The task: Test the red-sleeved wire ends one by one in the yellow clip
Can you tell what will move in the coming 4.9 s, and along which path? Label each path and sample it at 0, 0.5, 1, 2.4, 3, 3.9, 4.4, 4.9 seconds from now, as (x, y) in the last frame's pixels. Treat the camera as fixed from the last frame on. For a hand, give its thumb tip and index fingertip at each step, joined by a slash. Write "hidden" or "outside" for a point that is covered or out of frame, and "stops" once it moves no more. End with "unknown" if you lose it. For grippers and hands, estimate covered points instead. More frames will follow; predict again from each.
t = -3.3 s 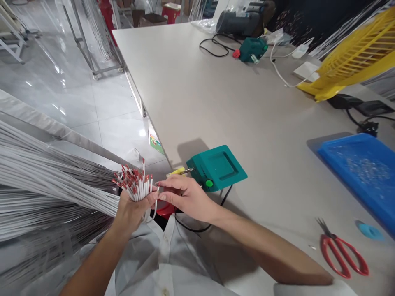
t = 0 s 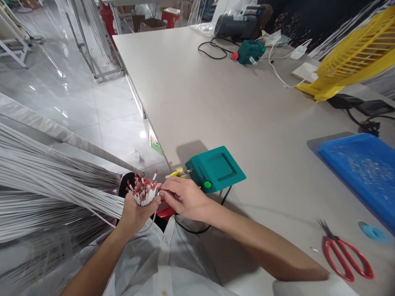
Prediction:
bundle of white wires with red-sleeved ends: (144, 192) (150, 176) (152, 178) (139, 190) (141, 190) (135, 190) (134, 193) (129, 201)
left hand: (160, 196)/(160, 185) (168, 184)/(165, 173) (168, 184)/(165, 175) (159, 197)/(154, 198) (160, 198)/(156, 189) (156, 192)/(154, 194) (153, 195)/(152, 197) (152, 207)/(150, 208)
right hand: (164, 190)/(163, 193) (184, 176)/(181, 170) (185, 174)/(185, 178) (157, 192)/(154, 189) (155, 187)/(154, 189) (159, 187)/(154, 188) (162, 186)/(159, 192) (155, 205)/(154, 210)

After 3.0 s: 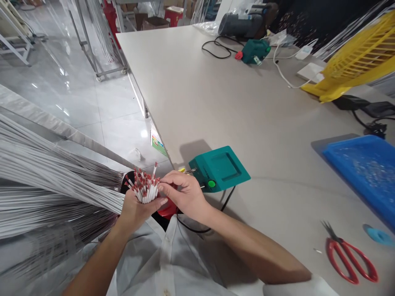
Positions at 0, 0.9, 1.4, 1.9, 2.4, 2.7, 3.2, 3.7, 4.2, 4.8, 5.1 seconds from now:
bundle of white wires with red-sleeved ends: (145, 188) (140, 188) (138, 190) (134, 198) (126, 187) (132, 191) (133, 190) (134, 191) (137, 192) (141, 193) (144, 191)
left hand: (164, 196)/(160, 187) (160, 191)/(157, 192) (157, 193)/(156, 195) (156, 205)/(154, 206) (148, 193)/(146, 192) (154, 193)/(154, 193) (156, 194)/(153, 193) (156, 195)/(155, 196) (160, 197)/(156, 198) (161, 199)/(159, 198) (163, 197)/(161, 196)
right hand: (160, 185)/(158, 187) (163, 185)/(159, 187) (166, 184)/(163, 190) (160, 203)/(159, 207) (153, 187)/(150, 191) (157, 187)/(154, 192) (159, 186)/(156, 190) (163, 196)/(161, 195) (160, 188)/(158, 195) (163, 194)/(161, 196) (166, 197)/(169, 198)

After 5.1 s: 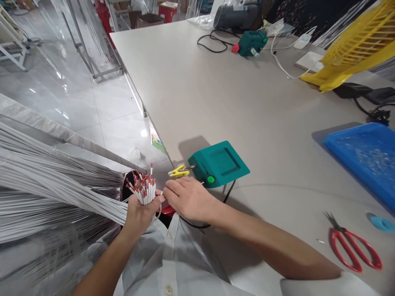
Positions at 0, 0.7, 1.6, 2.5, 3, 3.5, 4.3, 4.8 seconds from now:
bundle of white wires with red-sleeved ends: (144, 190) (150, 176) (157, 175) (151, 178) (141, 184) (145, 189) (140, 186) (144, 187)
left hand: (163, 195)/(161, 195) (170, 183)/(166, 173) (172, 183)/(168, 173) (168, 183)/(163, 172) (164, 189)/(159, 189) (166, 198)/(160, 198) (160, 193)/(157, 190) (163, 196)/(156, 188)
right hand: (166, 195)/(170, 195) (187, 169)/(185, 169) (190, 168)/(189, 170) (178, 185)/(178, 161) (170, 187)/(163, 184) (168, 181)/(167, 185) (165, 193)/(161, 195) (160, 192)/(157, 196)

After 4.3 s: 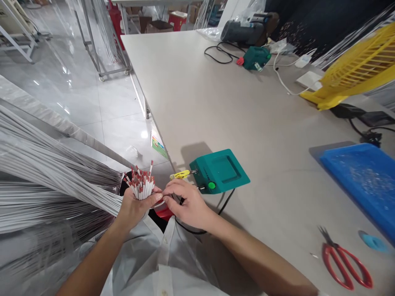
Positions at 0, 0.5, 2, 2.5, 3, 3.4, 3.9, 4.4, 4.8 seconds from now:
bundle of white wires with red-sleeved ends: (141, 186) (145, 188) (140, 187) (142, 191) (145, 195) (145, 189) (141, 182) (145, 188) (142, 188)
left hand: (161, 194)/(157, 192) (163, 198)/(157, 189) (160, 190)/(157, 193) (160, 194)/(158, 197) (162, 200)/(160, 202) (160, 203)/(154, 207) (159, 195)/(154, 196) (162, 200)/(157, 200) (161, 199)/(154, 200)
right hand: (166, 195)/(162, 197) (161, 194)/(157, 197) (169, 182)/(163, 186) (164, 187)/(161, 194) (163, 199)/(159, 194) (163, 204)/(165, 203) (170, 206)/(164, 201) (163, 197)/(160, 193) (162, 200)/(161, 191)

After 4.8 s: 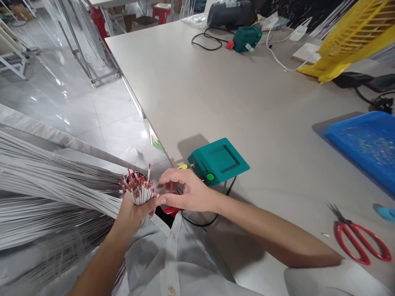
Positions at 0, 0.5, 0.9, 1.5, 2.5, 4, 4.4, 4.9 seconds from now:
bundle of white wires with red-sleeved ends: (140, 189) (131, 190) (136, 194) (132, 188) (141, 194) (153, 174) (148, 178) (136, 183)
yellow test clip: (182, 168) (182, 168) (182, 168) (182, 168) (182, 168) (174, 172) (173, 173) (177, 172)
left hand: (160, 198)/(154, 200) (154, 197)/(149, 198) (156, 196)/(154, 198) (152, 191)/(153, 190) (161, 196)/(159, 195) (170, 181)/(167, 172) (166, 183)/(161, 172) (158, 193)/(156, 192)
right hand: (159, 198)/(158, 190) (153, 192)/(150, 193) (158, 189)/(155, 194) (169, 192)/(169, 193) (163, 187)/(162, 191) (184, 172)/(182, 169) (179, 183)/(172, 160) (162, 192)/(157, 188)

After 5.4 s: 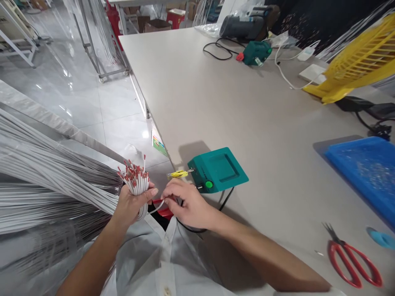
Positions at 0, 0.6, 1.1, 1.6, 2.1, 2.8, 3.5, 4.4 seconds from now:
bundle of white wires with red-sleeved ends: (137, 180) (148, 186) (147, 188) (146, 194) (146, 202) (139, 203) (138, 197) (136, 194)
left hand: (157, 190)/(153, 188) (165, 196)/(164, 192) (165, 192)/(163, 192) (163, 198)/(162, 197) (164, 213)/(162, 211) (157, 214)/(154, 210) (158, 201)/(156, 202) (157, 198)/(156, 199)
right hand: (165, 199)/(162, 199) (163, 189)/(164, 191) (166, 186)/(163, 190) (171, 185)/(170, 195) (166, 207)/(165, 204) (161, 211)/(160, 213) (164, 194)/(159, 198) (164, 197)/(163, 198)

